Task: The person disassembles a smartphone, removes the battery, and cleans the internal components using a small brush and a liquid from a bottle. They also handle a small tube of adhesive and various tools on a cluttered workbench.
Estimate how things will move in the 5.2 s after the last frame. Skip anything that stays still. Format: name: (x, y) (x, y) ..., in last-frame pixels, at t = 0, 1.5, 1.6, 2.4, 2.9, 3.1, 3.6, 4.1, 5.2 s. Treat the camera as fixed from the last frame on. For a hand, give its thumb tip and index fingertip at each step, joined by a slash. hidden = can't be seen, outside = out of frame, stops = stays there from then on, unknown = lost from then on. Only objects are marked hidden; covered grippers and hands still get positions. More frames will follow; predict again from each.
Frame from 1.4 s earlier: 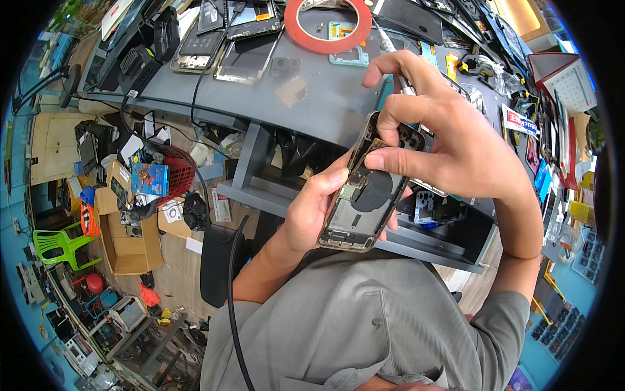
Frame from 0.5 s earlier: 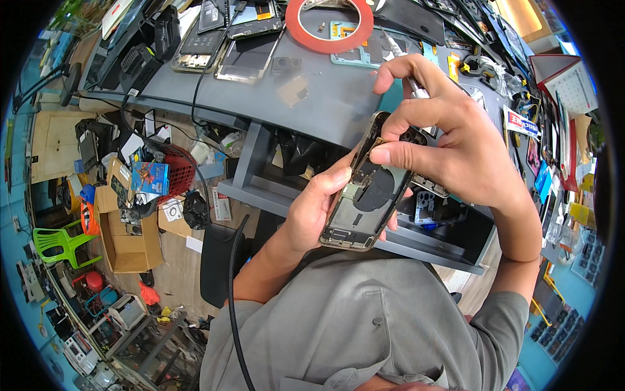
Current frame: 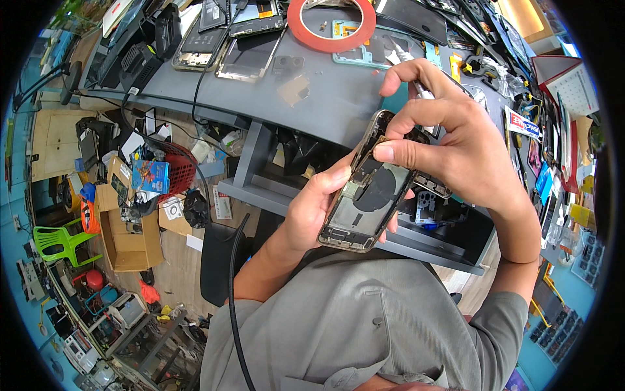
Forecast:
gold phone back housing with charging coil: (369, 186) (343, 170) (330, 175) (357, 115) (379, 106) (415, 114) (482, 169) (418, 103) (418, 75)
white and blue adhesive tube: (523, 125) hidden hidden (516, 123) (522, 126) (538, 120) (515, 133) (462, 70) (403, 25)
silver precision screwdriver: (418, 84) (527, 110) (529, 118) (485, 150) (485, 150) (485, 150) hidden hidden hidden
small white tube cap: hidden hidden hidden hidden (546, 141) (559, 141) (518, 162) (531, 157) hidden
left hand: (342, 165)/(390, 144) (276, 162)/(356, 130) (267, 167)/(350, 124) (331, 115)/(363, 43) (362, 94)/(393, 34) (403, 102)/(431, 48) (496, 225)/(491, 92) (443, 113)/(421, 30) (450, 97)/(359, 2)
right hand: (382, 162)/(399, 142) (536, 144)/(535, 120) (531, 151)/(531, 130) (535, 140)/(539, 125) (544, 144)/(545, 136) (558, 147)/(558, 140) (514, 171)/(519, 161) (524, 167)/(534, 150) (489, 163)/(503, 132)

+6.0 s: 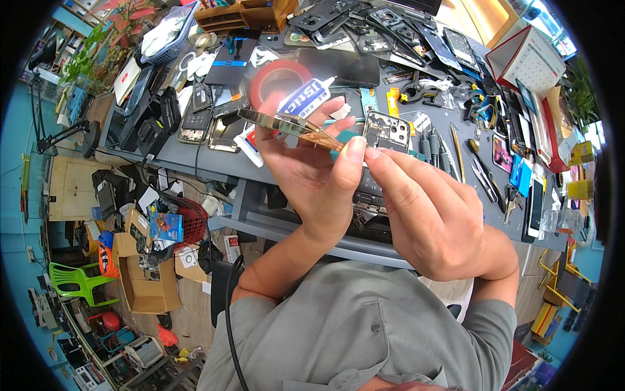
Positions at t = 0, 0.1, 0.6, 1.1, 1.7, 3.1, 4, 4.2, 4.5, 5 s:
gold phone back housing with charging coil: (307, 134) (306, 133) (316, 135) (322, 122) (298, 140) (301, 148) (356, 157) (345, 163) (347, 168) (353, 160)
white and blue adhesive tube: (299, 102) (300, 101) (322, 102) (325, 94) hidden hidden hidden hidden hidden hidden
left hand: (353, 138)/(272, 97) (357, 138)/(272, 97) (352, 145)/(295, 88) (318, 110)/(301, 81) (208, 123)/(226, 86) (196, 108)/(239, 86) (245, 225)/(289, 140) (240, 238)/(285, 150) (250, 251)/(288, 154) (260, 249)/(293, 156)
right hand: (390, 195)/(383, 151) (389, 196)/(384, 151) (398, 184)/(392, 157) (372, 219)/(371, 203) (357, 292)/(347, 266) (303, 266)/(306, 259) (447, 145)/(446, 119) (425, 153)/(429, 129) (420, 160)/(425, 140) (423, 145)/(432, 136)

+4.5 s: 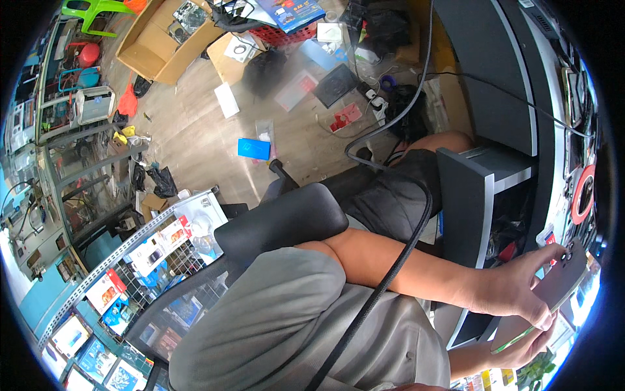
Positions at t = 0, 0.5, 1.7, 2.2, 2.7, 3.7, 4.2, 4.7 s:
gold phone back housing with charging coil: (549, 295) (552, 295) (535, 288) (530, 311) (540, 316) (549, 267) (556, 279) hidden
white and blue adhesive tube: hidden hidden (551, 292) (535, 319) (549, 318) (528, 315) (534, 319) hidden
left hand: (540, 330)/(568, 262) (536, 325)/(564, 260) (537, 311)/(557, 269) (536, 325)/(550, 294) (555, 324)/(557, 308) (581, 241)/(570, 207) (491, 313)/(517, 299) (280, 174)/(287, 175)
right hand: (545, 329)/(550, 320) (550, 327)/(550, 321) (487, 371)/(504, 348) (516, 328)/(541, 313) (537, 338)/(546, 328) (518, 319)/(524, 324) (517, 335)/(531, 334) (445, 309)/(455, 304)

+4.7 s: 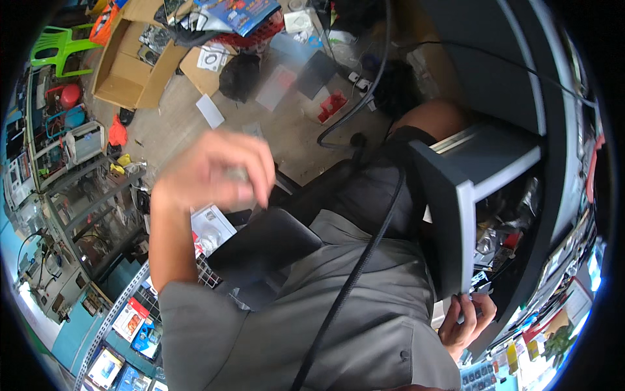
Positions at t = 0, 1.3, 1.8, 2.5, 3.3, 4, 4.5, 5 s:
small bright blue box: hidden (251, 159) (238, 140) (234, 145) stops
flat white and red package: (276, 86) (276, 86) (276, 86) (259, 90) (233, 159) stops
crumpled black plastic bag: (239, 77) (239, 77) (239, 77) (239, 77) (221, 116) (215, 140) stops
pale blue plastic sheet: (291, 48) (291, 48) (291, 48) (291, 48) (291, 48) (291, 48) (248, 63) (246, 86)
left hand: (249, 198)/(258, 196) (249, 164)/(246, 170) (248, 147)/(238, 154) (261, 114)/(250, 90) (233, 125)/(231, 125) (303, 69)/(299, 81) (256, 74)/(252, 77) (309, 154)/(306, 156)
right hand: (458, 300)/(466, 296) (509, 303)/(522, 305) (503, 296)/(514, 295) (496, 306)/(513, 302) (502, 303)/(521, 295) (510, 297)/(527, 288) (503, 302)/(517, 297) (501, 304)/(518, 296)

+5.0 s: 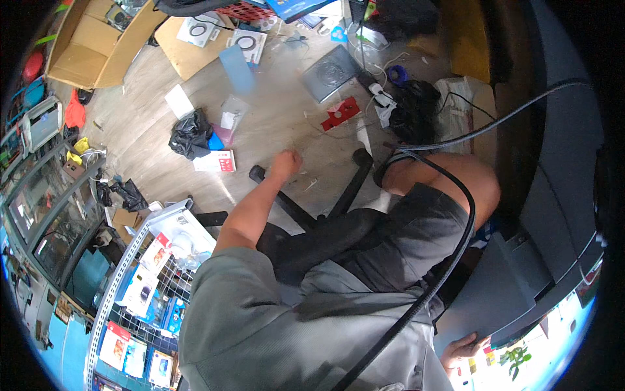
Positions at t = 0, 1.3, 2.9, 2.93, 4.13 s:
crumpled black plastic bag: (414, 111) (414, 111) (414, 111) (414, 111) (343, 146)
flat red plastic piece: (340, 113) (340, 113) (352, 115) (353, 115) (374, 118)
left hand: (299, 158)/(294, 158) (285, 185)/(287, 191) (366, 133)/(367, 119) (374, 135)/(376, 119) (342, 126)/(335, 110)
right hand: (475, 336)/(490, 335) (510, 343)/(514, 327) (482, 351)/(491, 328) (481, 352)/(491, 329) (474, 346)/(486, 333)

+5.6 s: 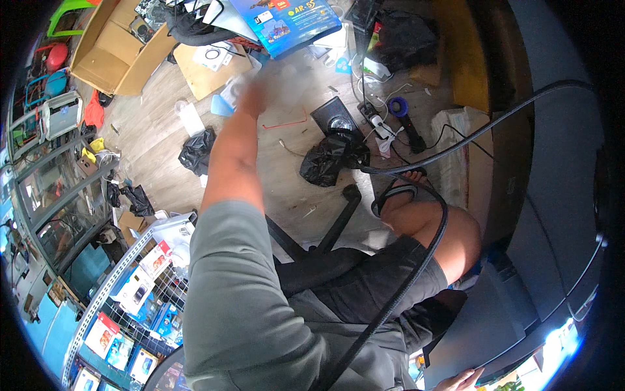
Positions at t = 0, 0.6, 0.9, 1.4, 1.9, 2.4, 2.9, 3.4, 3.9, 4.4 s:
white and blue adhesive tube: hidden hidden hidden hidden hidden (499, 355) (499, 355) (498, 371) outside (456, 384)
small white box with ring picture: (237, 90) (234, 113) (234, 113) (234, 113) (234, 113) hidden hidden hidden hidden hidden
left hand: (261, 104)/(259, 82) (299, 124)/(294, 122) (313, 120)/(311, 119) (348, 166)/(340, 165) (395, 320)/(380, 309) outside outside outside outside outside/(461, 387)
right hand: (470, 368)/(477, 361) (468, 374)/(478, 363) (461, 377)/(477, 367) (459, 389)/(474, 359) outside/(465, 362) (468, 390)/outside (476, 374)/(476, 376) (486, 387)/(487, 390) outside outside

